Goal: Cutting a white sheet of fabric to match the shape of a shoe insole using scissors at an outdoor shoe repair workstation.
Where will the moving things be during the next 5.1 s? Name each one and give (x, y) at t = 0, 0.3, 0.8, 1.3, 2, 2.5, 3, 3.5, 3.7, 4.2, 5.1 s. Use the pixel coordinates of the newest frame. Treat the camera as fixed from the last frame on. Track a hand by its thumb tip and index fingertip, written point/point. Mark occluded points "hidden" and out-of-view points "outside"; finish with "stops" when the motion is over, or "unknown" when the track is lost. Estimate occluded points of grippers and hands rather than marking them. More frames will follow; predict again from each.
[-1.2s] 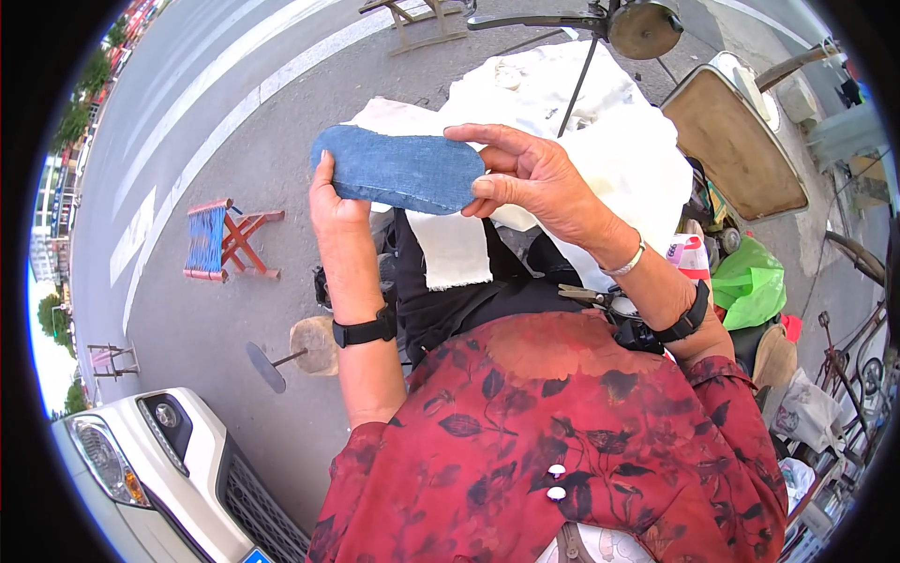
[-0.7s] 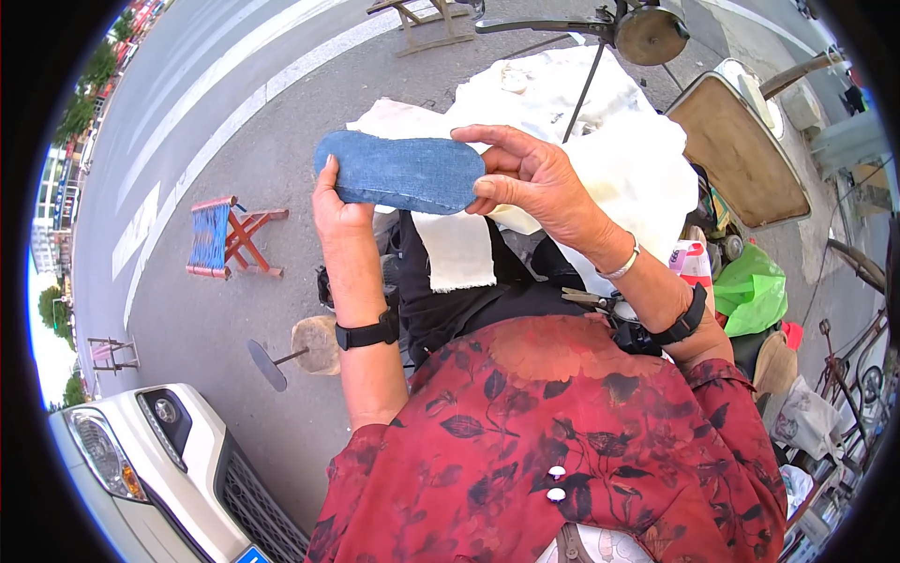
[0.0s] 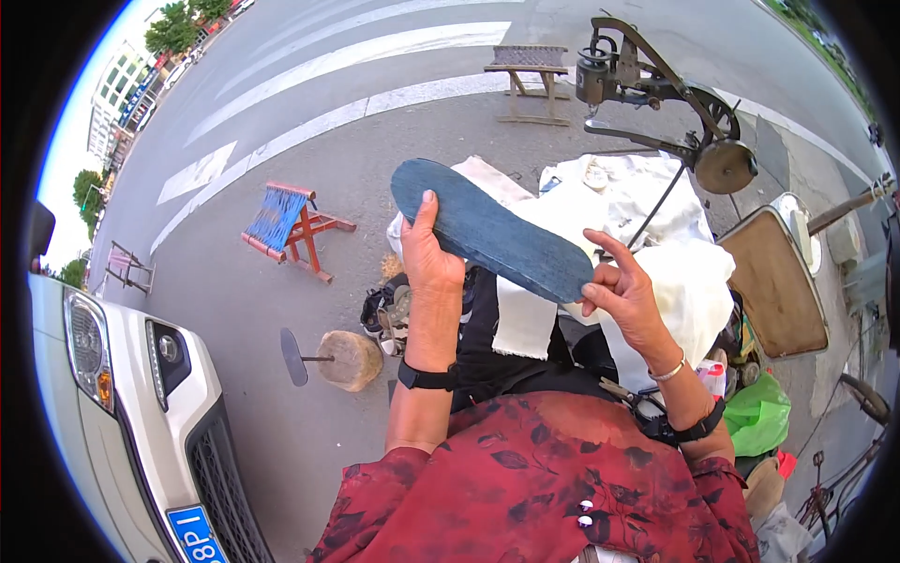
blue and dark gray shoe insole: (492, 234) (496, 239) (493, 252) (494, 256) (535, 273) (557, 264) (559, 261) (556, 271) (555, 271) (546, 280) (539, 278)
left hand: (435, 193)/(430, 184) (456, 207)/(451, 188) (455, 215)/(463, 172) (459, 220)/(473, 173) (533, 230)/(547, 210) (496, 227)/(543, 219) (514, 230)/(550, 225) (527, 225)/(536, 213) (531, 234)/(532, 213) (525, 219)/(546, 217) (516, 219)/(514, 210)
right hand: (592, 291)/(594, 234) (592, 304)/(587, 274) (587, 316)/(583, 307) (586, 322)/(581, 313) (565, 281)/(558, 276) (582, 237)/(563, 235) (585, 235)/(565, 230) (575, 248)/(559, 243) (574, 250)/(559, 244) (566, 260)/(554, 258) (567, 313)/(561, 304)

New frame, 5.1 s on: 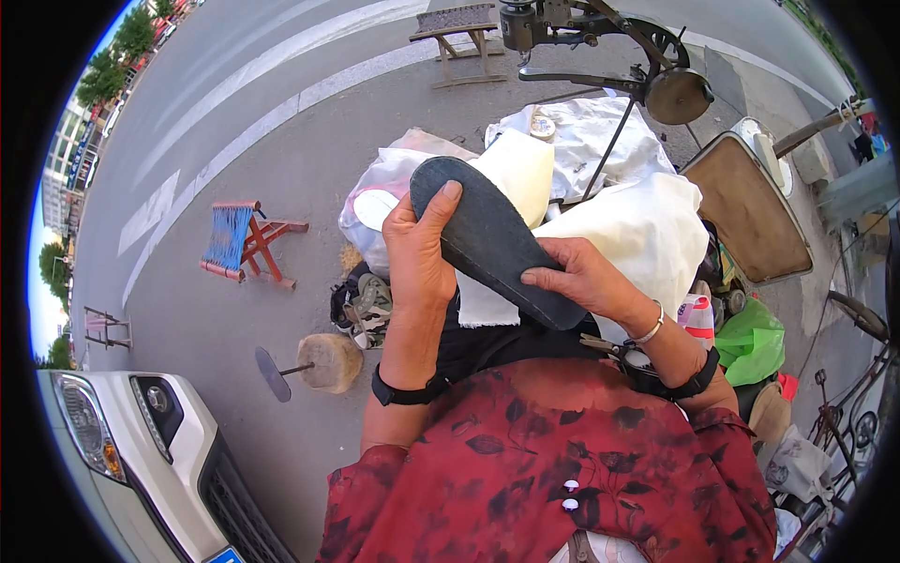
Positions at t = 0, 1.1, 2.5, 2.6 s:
blue and dark gray shoe insole: (495, 243) (440, 249) (472, 246) (472, 248)
left hand: (457, 185)/(455, 175) (345, 207)/(355, 200) (378, 196)/(386, 191) (380, 195)/(388, 190)
right hand: (533, 275)/(526, 267) (531, 296)/(520, 234) (560, 297)/(558, 240) (562, 299)/(562, 241)

